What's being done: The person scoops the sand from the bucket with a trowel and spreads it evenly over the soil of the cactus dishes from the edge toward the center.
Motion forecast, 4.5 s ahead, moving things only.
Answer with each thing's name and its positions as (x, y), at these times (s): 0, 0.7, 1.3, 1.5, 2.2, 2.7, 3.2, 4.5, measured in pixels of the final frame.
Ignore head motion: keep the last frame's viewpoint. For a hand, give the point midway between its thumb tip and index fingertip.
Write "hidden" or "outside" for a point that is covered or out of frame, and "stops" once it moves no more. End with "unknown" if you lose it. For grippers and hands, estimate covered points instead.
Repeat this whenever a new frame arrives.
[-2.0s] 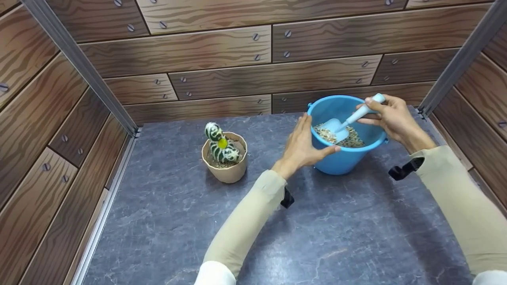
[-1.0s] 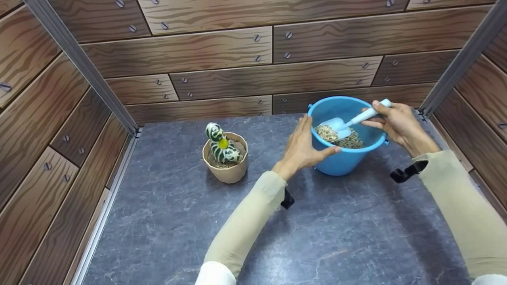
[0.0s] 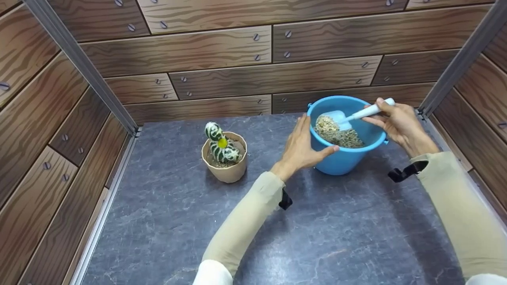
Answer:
light blue trowel: (354, 116) (352, 113) (343, 113) (338, 113) (324, 115) (320, 115) (311, 116) (292, 117)
left hand: (328, 134) (318, 138) (292, 140) (282, 144) (258, 148) (244, 156) (232, 158) (225, 158)
right hand: (378, 107) (378, 103) (369, 102) (364, 102) (349, 102) (345, 103) (336, 104) (318, 105)

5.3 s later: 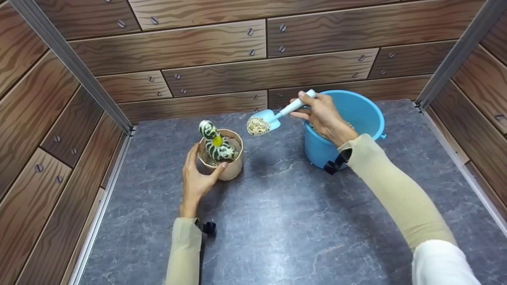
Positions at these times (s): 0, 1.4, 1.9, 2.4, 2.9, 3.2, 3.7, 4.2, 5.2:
light blue trowel: (280, 114) (264, 121) (260, 124) (258, 129) (258, 128) (259, 127) stops
right hand: (306, 102) (287, 107) (281, 110) (279, 115) (278, 114) (278, 113) (278, 111) (278, 109) (273, 108)

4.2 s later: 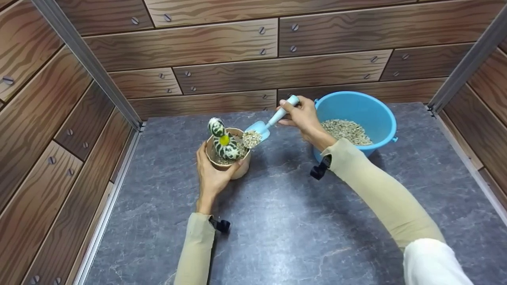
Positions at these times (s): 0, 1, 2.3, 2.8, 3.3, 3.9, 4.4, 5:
light blue trowel: (270, 123) (267, 122) (268, 121) (266, 121) (264, 121) (264, 120) (269, 117) (282, 106)
right hand: (288, 109) (283, 108) (285, 107) (283, 106) (280, 107) (278, 106) (284, 102) (301, 90)

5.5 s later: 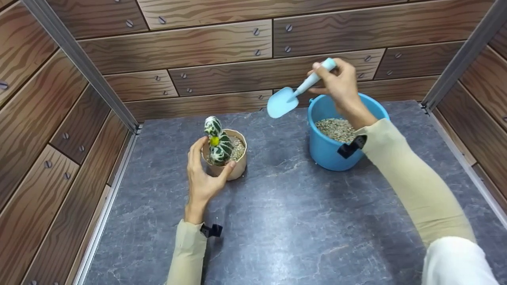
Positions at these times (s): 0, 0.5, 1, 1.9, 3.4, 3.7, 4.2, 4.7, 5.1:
light blue trowel: (299, 90) (323, 84) (343, 84) (350, 97) (350, 103) (351, 103) (351, 107) (352, 109) (351, 114)
left hand: (229, 153) (252, 152) (275, 149) (320, 135) (329, 129) stops
right hand: (319, 75) (346, 69) (368, 69) (354, 85) (353, 96) (354, 95) (356, 97) stops

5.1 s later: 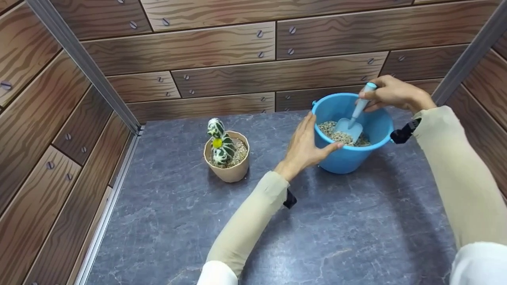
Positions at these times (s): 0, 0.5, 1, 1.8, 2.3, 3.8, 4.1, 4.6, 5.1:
light blue trowel: (354, 116) (355, 119) (353, 119) (355, 117) (359, 115) (358, 101) (355, 102) (349, 102) (340, 104)
right hand: (362, 102) (363, 101) (364, 102) (371, 102) (376, 102) (383, 92) (381, 91) (374, 92) (366, 93)

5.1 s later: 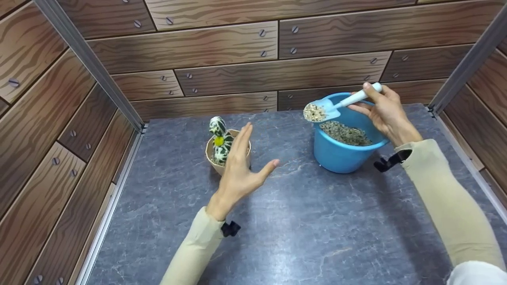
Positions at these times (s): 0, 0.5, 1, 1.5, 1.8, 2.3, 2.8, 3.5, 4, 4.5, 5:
light blue trowel: (341, 104) (336, 103) (322, 104) (307, 107) (301, 109) (292, 111) (284, 113) (272, 118) (269, 120) (267, 124) (267, 124)
left hand: (271, 147) (243, 151) (231, 156) stops
right hand: (368, 92) (364, 93) (350, 92) (335, 95) (328, 96) (319, 98) (312, 100) (298, 104) (295, 108) (292, 111) (290, 111)

